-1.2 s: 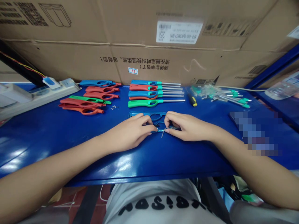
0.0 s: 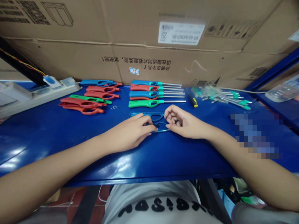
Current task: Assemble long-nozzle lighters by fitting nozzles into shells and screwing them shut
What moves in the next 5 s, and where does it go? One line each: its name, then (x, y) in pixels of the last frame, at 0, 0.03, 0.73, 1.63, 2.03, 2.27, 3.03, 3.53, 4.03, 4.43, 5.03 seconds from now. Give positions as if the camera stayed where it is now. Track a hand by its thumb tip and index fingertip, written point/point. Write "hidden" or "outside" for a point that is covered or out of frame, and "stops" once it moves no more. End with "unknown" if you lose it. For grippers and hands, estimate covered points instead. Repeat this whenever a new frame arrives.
metal nozzle with green collar: (167, 130) (166, 130) hidden hidden hidden hidden (196, 128) stops
green plastic trigger: hidden hidden hidden hidden hidden hidden hidden (201, 93) (195, 91) (177, 114) (170, 119)
right hand: (167, 128)/(166, 120) (167, 128)/(164, 120) (168, 130)/(166, 132) (166, 128)/(165, 132) (168, 129)/(166, 132) (167, 132)/(164, 132) (202, 97)/(198, 91) (200, 97)/(199, 93) (189, 94)/(193, 94) (176, 118)/(178, 114) (174, 121)/(176, 122)

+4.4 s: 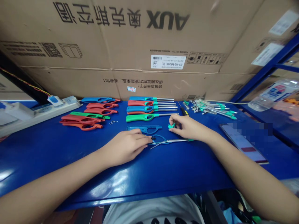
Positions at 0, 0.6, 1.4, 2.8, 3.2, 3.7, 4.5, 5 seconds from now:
metal nozzle with green collar: (180, 141) (180, 141) hidden (193, 133) (194, 133) (184, 138) stops
green plastic trigger: (171, 126) (164, 132) (156, 140) stops
right hand: (171, 130)/(172, 126) (168, 133)/(170, 134) (160, 140)/(162, 142) (161, 140)/(163, 145) (165, 144)/(164, 145) (156, 142)/(161, 142) (162, 131)/(164, 132) (190, 109)/(186, 105)

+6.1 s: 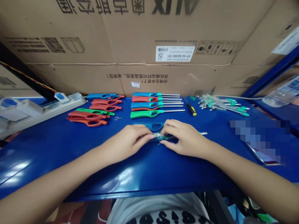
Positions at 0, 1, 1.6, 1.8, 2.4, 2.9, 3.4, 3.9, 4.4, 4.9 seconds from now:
left hand: (154, 136)/(154, 141) (154, 131)/(148, 141) (155, 132)/(148, 142) (155, 131)/(148, 142) (155, 132)/(149, 142) (156, 132)/(148, 143) (156, 132)/(148, 143) (156, 133)/(148, 143) (156, 133)/(148, 144) (156, 133)/(151, 145)
right hand: (162, 142)/(162, 139) (162, 136)/(161, 137) (163, 132)/(158, 133) (163, 132)/(160, 133) (161, 132)/(163, 134) (162, 132)/(163, 133) (162, 133)/(163, 134) (162, 133)/(163, 134) (162, 134)/(162, 135) (161, 134)/(161, 136)

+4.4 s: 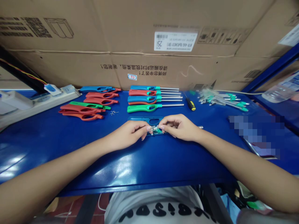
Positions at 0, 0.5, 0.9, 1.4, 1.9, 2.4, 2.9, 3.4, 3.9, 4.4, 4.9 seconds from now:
metal nozzle with green collar: (201, 127) (201, 127) (201, 127) (201, 127) (201, 127) (197, 127) (198, 127) (172, 130) stops
left hand: (153, 128)/(145, 139) (154, 128)/(148, 140) (154, 126)/(149, 139) (153, 126)/(149, 139) (147, 130)/(146, 132) (146, 136)/(148, 134) (146, 136)/(148, 133) (151, 137)/(156, 134) stops
right hand: (160, 129)/(159, 130) (158, 129)/(159, 131) (159, 124)/(163, 127) (157, 127)/(161, 129) (159, 124)/(157, 126) (160, 137)/(151, 136) (162, 135)/(153, 133) (166, 134)/(165, 131) (167, 132)/(166, 134) (168, 131)/(165, 133) (167, 123)/(159, 122)

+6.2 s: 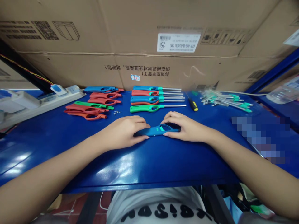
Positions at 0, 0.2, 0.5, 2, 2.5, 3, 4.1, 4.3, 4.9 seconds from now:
blue lighter shell base half: (155, 134) (154, 135) (154, 134) (153, 129) (153, 120) (153, 126) (155, 129) (155, 129) (157, 139)
blue lighter shell cover half: (155, 131) (154, 131) (154, 131) (153, 125) (153, 117) (153, 123) (155, 126) (155, 126) (157, 136)
metal nozzle with green collar: hidden hidden hidden hidden (181, 116) (174, 123) (190, 127) (190, 127) (202, 129)
green plastic trigger: (162, 129) (162, 129) (161, 129) hidden hidden (158, 122) (162, 127) (162, 127) (167, 131)
black and yellow screwdriver: (193, 105) (193, 105) (193, 105) (193, 105) (193, 105) (193, 105) (195, 104) (201, 98) (133, 110)
left hand: (147, 137)/(151, 130) (147, 138)/(150, 130) (145, 136)/(147, 132) (149, 133)/(145, 127) (145, 124)/(141, 127) (149, 122)/(148, 133) (147, 129)/(150, 124) (144, 130)/(149, 125) (149, 144)/(154, 135)
right hand: (165, 135)/(160, 127) (165, 136)/(160, 127) (164, 135)/(160, 126) (167, 129)/(162, 122) (179, 118)/(177, 118) (173, 126)/(170, 124) (191, 106)/(192, 100) (197, 101)/(196, 96) (140, 113)/(134, 109)

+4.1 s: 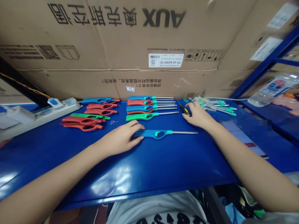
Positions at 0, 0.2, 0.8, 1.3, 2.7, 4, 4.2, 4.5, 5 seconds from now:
blue lighter shell base half: (150, 136) (150, 136) (153, 145) (156, 145) (159, 143) stops
blue lighter shell cover half: (150, 133) (150, 133) (153, 143) (156, 141) (159, 140) stops
metal nozzle with green collar: (182, 133) (182, 132) (192, 134) (196, 132) (204, 134) stops
green plastic trigger: (156, 134) (156, 134) (162, 137) (166, 140) (169, 139) stops
black and yellow screwdriver: (186, 111) (190, 105) (128, 120) (141, 109) (164, 120) stops
small screw: hidden hidden hidden (119, 116) (151, 136) stops
left hand: (143, 137)/(145, 131) (140, 138)/(144, 132) (145, 151)/(150, 142) (149, 151)/(154, 140) (151, 140)/(152, 137) (151, 137)/(149, 139) (151, 137)/(149, 138) (151, 139)/(148, 137) (151, 140)/(150, 139)
right hand: (183, 113)/(184, 107) (188, 108)/(187, 104) (135, 122)/(130, 119) (151, 105)/(148, 105) (168, 109)/(167, 111) stops

